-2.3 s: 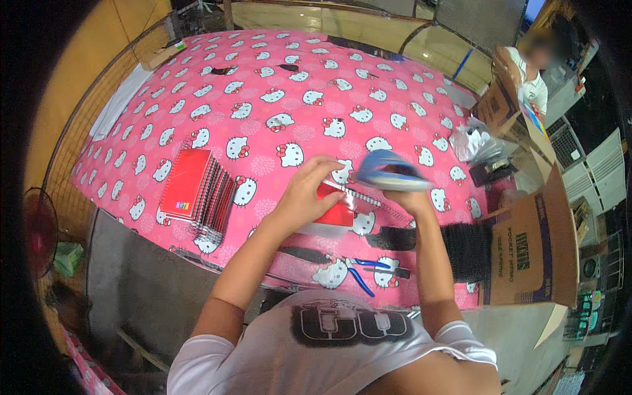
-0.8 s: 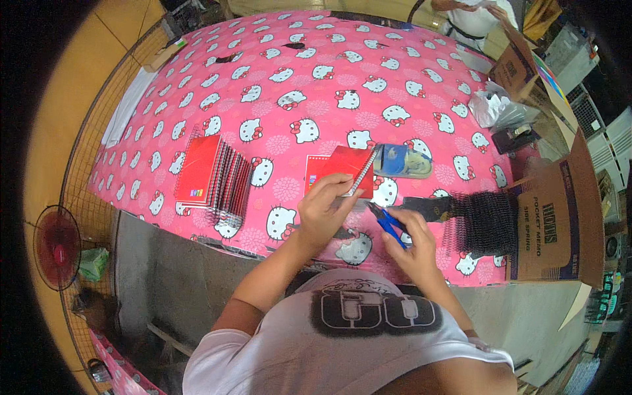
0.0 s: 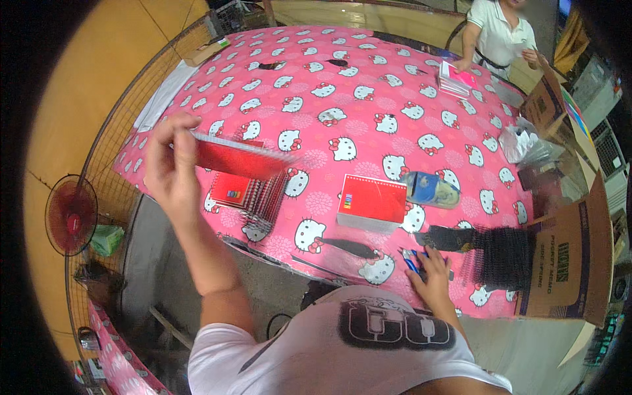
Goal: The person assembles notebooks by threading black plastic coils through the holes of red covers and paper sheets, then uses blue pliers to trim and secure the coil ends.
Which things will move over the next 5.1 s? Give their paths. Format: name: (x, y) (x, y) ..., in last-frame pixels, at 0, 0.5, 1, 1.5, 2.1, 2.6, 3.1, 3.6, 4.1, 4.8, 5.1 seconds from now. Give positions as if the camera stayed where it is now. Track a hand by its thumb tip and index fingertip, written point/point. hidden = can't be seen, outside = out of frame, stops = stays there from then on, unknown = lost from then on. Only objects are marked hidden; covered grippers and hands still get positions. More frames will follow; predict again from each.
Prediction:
red notebook: (240, 158) (240, 182) (240, 172) stops
red notebook: (373, 198) (373, 198) (379, 200) (381, 200) (389, 200) (395, 204) (397, 198) (380, 193) (389, 198) stops
black plastic coil: hidden hidden hidden hidden hidden hidden hidden hidden (456, 224) (438, 209) (431, 204)
left hand: (196, 126)/(203, 113) (266, 148)/(272, 139) (309, 187)/(318, 174) (335, 186)/(336, 175) (351, 190)/(349, 170) (354, 187)/(352, 183) (345, 180)/(345, 169) (361, 198)/(359, 165) (387, 194)/(385, 190) (404, 199)/(401, 189) (404, 201)/(400, 191)
right hand: (412, 269)/(422, 255) (373, 218)/(363, 197) (347, 222)/(345, 206) (400, 199)/(412, 196) (407, 200)/(416, 193) (416, 201)/(420, 189) (418, 195)/(422, 185) (387, 205)/(396, 188) (459, 217)/(465, 213) (435, 215)/(437, 201) (423, 208)/(425, 196)

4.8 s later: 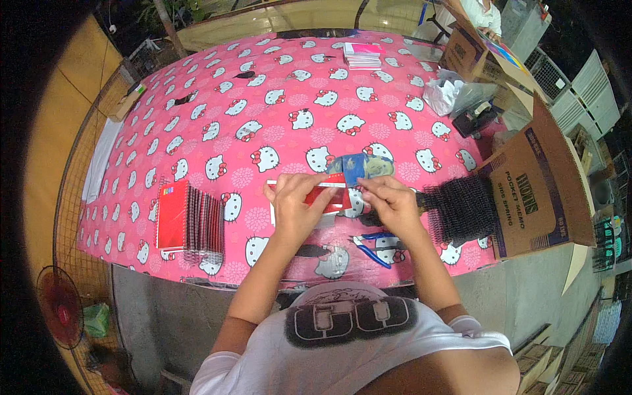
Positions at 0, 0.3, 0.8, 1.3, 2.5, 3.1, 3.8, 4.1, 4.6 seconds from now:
blue slide slipper: (361, 168) (361, 168) (361, 168) (361, 168) (394, 142) (344, 151) (368, 169) (367, 175) (367, 175)
blue-handled pliers: (370, 246) (370, 246) (370, 246) (370, 246) (370, 246) (370, 246) (370, 246) (366, 249) (335, 195)
red notebook: (318, 192) (317, 192) (318, 194) (317, 195) (325, 187) (318, 183) (319, 181) (301, 163) (296, 162)
black plastic coil: (368, 188) (359, 186) (349, 185) (346, 186) (377, 180) (334, 177) (323, 172) (307, 149) (301, 157)
left hand: (330, 190)/(324, 181) (331, 192)/(324, 183) (327, 193)/(323, 179) (327, 194)/(324, 180) (335, 188)/(322, 175) (321, 180)/(308, 156) (298, 182)/(294, 169) (288, 160)/(281, 151) (297, 169)/(285, 169)
right hand: (368, 195)/(365, 180) (352, 192)/(349, 180) (339, 190)/(344, 177) (338, 190)/(341, 180) (379, 160)/(382, 141) (362, 158)/(358, 143) (381, 180)/(383, 161) (364, 260)/(369, 237) (331, 212)/(339, 184)

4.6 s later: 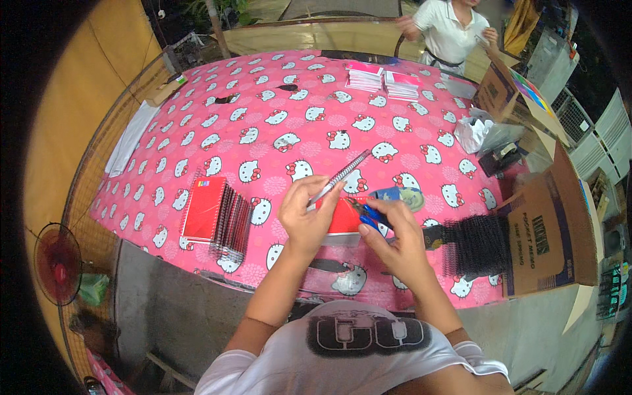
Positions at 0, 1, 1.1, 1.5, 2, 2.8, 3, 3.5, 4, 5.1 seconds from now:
blue-handled pliers: (369, 214) (364, 267) (368, 279) (374, 280) stops
red notebook: (339, 179) (205, 185) (198, 205) (207, 203) (209, 207) (197, 208) stops
black plastic coil: (342, 175) (179, 177) (178, 194) (186, 198) (189, 205) hidden hidden hidden hidden hidden
left hand: (336, 185)/(326, 183) (171, 206)/(176, 219) (170, 216)/(173, 225) (174, 218)/(175, 209) (169, 228)/(185, 218) (268, 189)/(271, 181) (263, 196)/(267, 190) (271, 193)/(276, 188) (314, 198)/(309, 181) (339, 209)/(337, 205)
right hand: (363, 230)/(373, 205) (363, 280)/(363, 258) (369, 289)/(371, 268) (254, 238)/(258, 229) (224, 151)/(223, 168) (320, 239)/(309, 220) (317, 234)/(305, 225) (317, 233)/(306, 222) (343, 219)/(344, 193) (387, 219)/(392, 217)

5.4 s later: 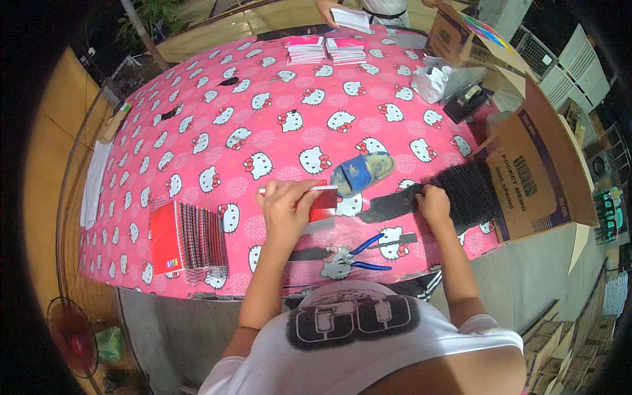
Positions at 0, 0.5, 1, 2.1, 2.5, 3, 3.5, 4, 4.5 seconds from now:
blue slide slipper: (362, 173) (362, 173) (362, 173) (362, 173) (362, 173) (362, 171) (357, 161) (347, 150) (360, 154)
black plastic coil: (425, 197) (350, 185) (344, 188) (338, 187) (330, 191) (348, 186) (343, 190) (314, 184) (307, 178)
left hand: (314, 194)/(312, 187) (318, 196)/(321, 183) (323, 196)/(322, 186) (316, 195)/(311, 186) (314, 199)/(311, 187) (323, 194)/(320, 185) (326, 195)/(312, 181) (287, 191)/(275, 176) (282, 192)/(277, 182)
right hand: (420, 194)/(425, 192) (353, 189)/(348, 176) (344, 189)/(343, 177) (334, 189)/(337, 180) (328, 194)/(336, 186) (374, 159)/(373, 146) (358, 175)/(350, 154) (342, 172)/(329, 152) (377, 167)/(382, 149)

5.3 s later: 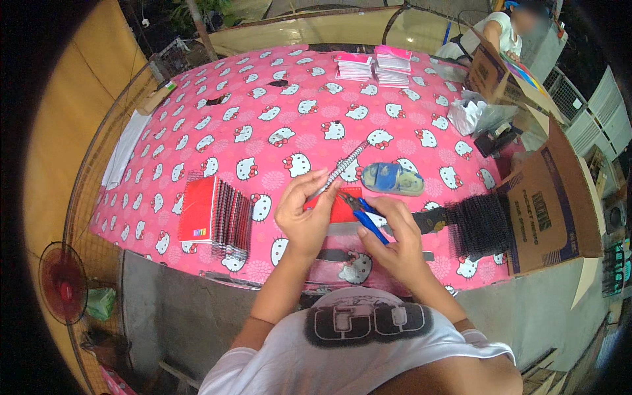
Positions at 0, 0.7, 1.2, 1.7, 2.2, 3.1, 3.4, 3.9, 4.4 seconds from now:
blue-handled pliers: (366, 215) (379, 257) (381, 263) stops
red notebook: (339, 170) (191, 216) (198, 210) stops
black plastic coil: (342, 167) (196, 198) hidden hidden hidden hidden hidden hidden hidden
left hand: (334, 184)/(325, 178) (146, 173)/(152, 161) (228, 165)/(226, 144) (295, 165)/(288, 161) (275, 183)/(274, 178) (281, 183)/(280, 178) stops
right hand: (363, 231)/(371, 200) (377, 262)/(384, 243) (466, 305)/(466, 308) (429, 295)/(429, 297) (431, 292)/(426, 292) (433, 286)/(427, 287) (435, 284)/(430, 285) (433, 281)/(427, 282) (435, 293)/(429, 293)

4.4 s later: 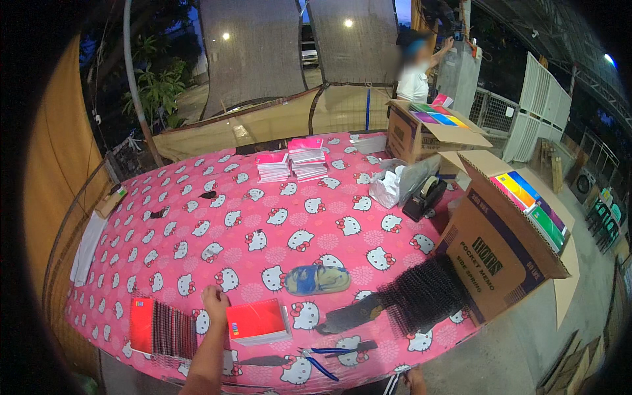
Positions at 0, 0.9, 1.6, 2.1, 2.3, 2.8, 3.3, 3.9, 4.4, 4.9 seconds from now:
red notebook: (256, 319) (256, 319) (256, 319) (256, 319) (256, 319) (256, 319) (256, 319) (253, 315) (234, 312) (254, 315)
left hand: (221, 294)/(219, 291) (212, 291)/(213, 288) (251, 325)/(252, 307) (243, 329)/(236, 320) (239, 330)/(235, 324) (178, 297)/(178, 290) (207, 311)/(206, 303) (210, 313)/(212, 308) (228, 306)/(233, 301) (245, 314)/(240, 300)
right hand: (410, 361)/(404, 364) (405, 378)/(405, 381) (303, 331)/(265, 309) (286, 336)/(244, 324) (283, 335)/(240, 324) (243, 335)/(230, 323) (244, 335)/(242, 330) (242, 335)/(239, 331) (247, 328)/(233, 316) (279, 309)/(283, 297)

